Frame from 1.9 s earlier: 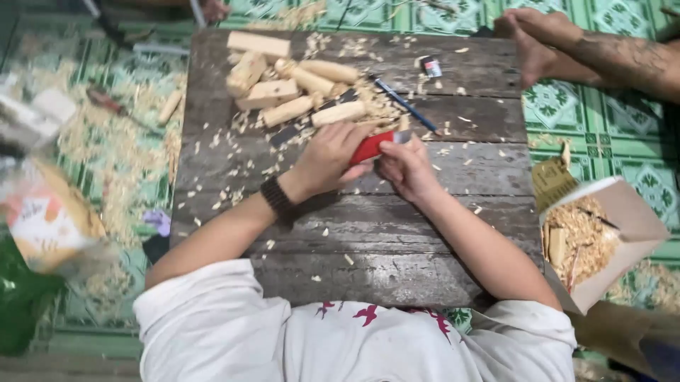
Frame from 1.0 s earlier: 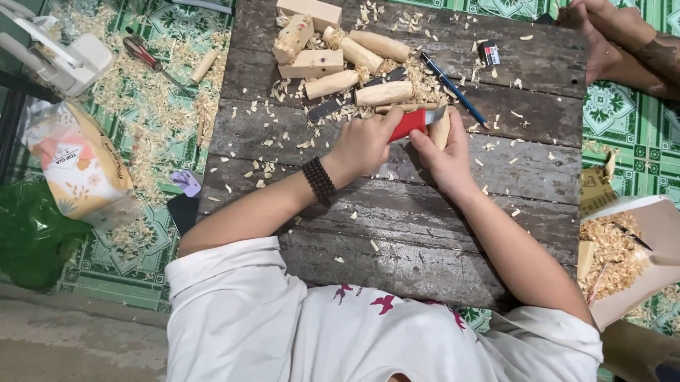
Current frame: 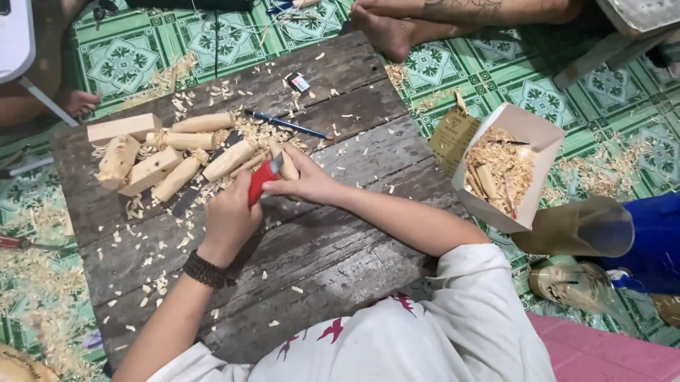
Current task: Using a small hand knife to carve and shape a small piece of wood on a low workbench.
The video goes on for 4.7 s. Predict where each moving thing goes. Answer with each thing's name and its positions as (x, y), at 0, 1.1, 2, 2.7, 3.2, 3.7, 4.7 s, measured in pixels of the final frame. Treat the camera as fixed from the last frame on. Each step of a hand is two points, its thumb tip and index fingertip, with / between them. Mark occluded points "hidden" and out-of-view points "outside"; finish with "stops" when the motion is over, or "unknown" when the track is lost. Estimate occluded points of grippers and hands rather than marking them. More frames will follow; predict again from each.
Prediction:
red-handled carving knife: (262, 178) (275, 187) (264, 171) (274, 182) (276, 185) (274, 179) (269, 177)
left hand: (253, 198)/(249, 180) (260, 214)/(257, 189) (253, 200)/(247, 178) (253, 201)/(252, 185) (260, 211)/(256, 187) (259, 203)/(257, 179) (258, 203)/(252, 185)
right hand: (264, 192)/(267, 161) (261, 207)/(261, 149) (261, 181)/(268, 159) (259, 200)/(271, 170) (263, 204)/(270, 158) (260, 198)/(269, 160) (259, 191)/(271, 167)

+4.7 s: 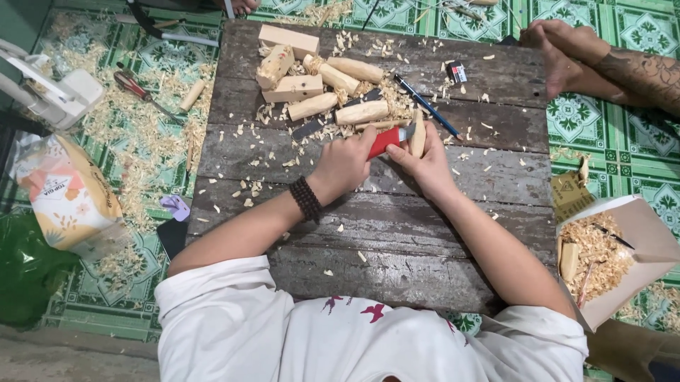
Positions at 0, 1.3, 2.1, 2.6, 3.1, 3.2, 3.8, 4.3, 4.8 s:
red-handled carving knife: (387, 139) (388, 137) (393, 140) (392, 138) (393, 151) stops
right hand: (384, 146)/(403, 129) (387, 143)/(405, 126) (383, 148)/(405, 132) (388, 143)/(403, 136) (379, 156)/(399, 139) (379, 155)/(399, 140) (375, 159)/(396, 136) stops

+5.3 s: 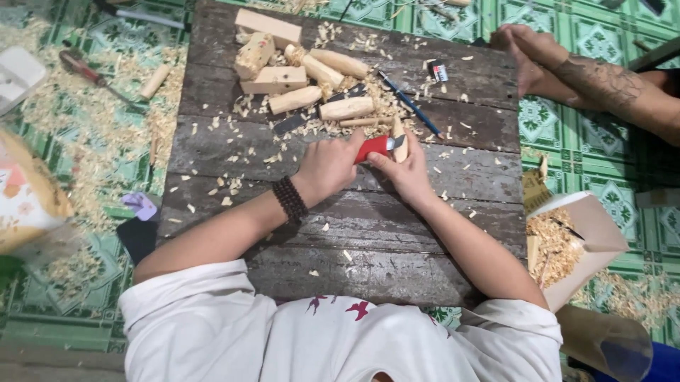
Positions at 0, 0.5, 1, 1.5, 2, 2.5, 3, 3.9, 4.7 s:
red-handled carving knife: (375, 147) (366, 137) (366, 142) (373, 149) (368, 139) (370, 147) (368, 133) (365, 142) (369, 141)
left hand: (349, 162)/(353, 143) (347, 152)/(353, 131) (345, 155)/(353, 135) (345, 163)/(358, 137) (345, 155)/(353, 132) (344, 160)/(352, 138) (341, 150)/(349, 130) stops
right hand: (365, 155)/(384, 136) (376, 145)/(387, 137) (363, 158)/(383, 133) (363, 159)/(389, 117) (369, 153)/(388, 124) (362, 161)/(381, 118) (369, 144)/(381, 124) (367, 159)/(387, 120) (370, 150)/(386, 127)

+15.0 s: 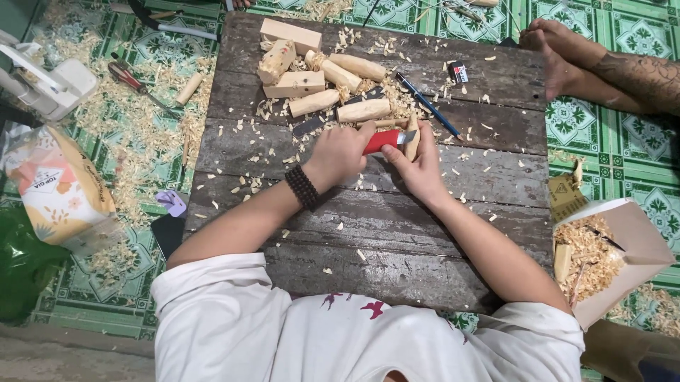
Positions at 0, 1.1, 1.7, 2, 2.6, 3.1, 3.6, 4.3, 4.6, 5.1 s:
left hand: (362, 156)/(359, 146) (363, 151)/(369, 137) (363, 153)/(370, 135) (359, 151)/(366, 129) (355, 157)/(364, 136) (351, 158)/(362, 134) (355, 153)/(360, 139) stops
right hand: (383, 145)/(403, 121) (377, 155)/(404, 125) (380, 155)/(405, 127) (382, 148)/(401, 130) (376, 155)/(401, 118) (377, 156)/(400, 123) (379, 150)/(402, 119) (369, 159)/(393, 133) (372, 154)/(400, 125) (372, 161)/(401, 120)

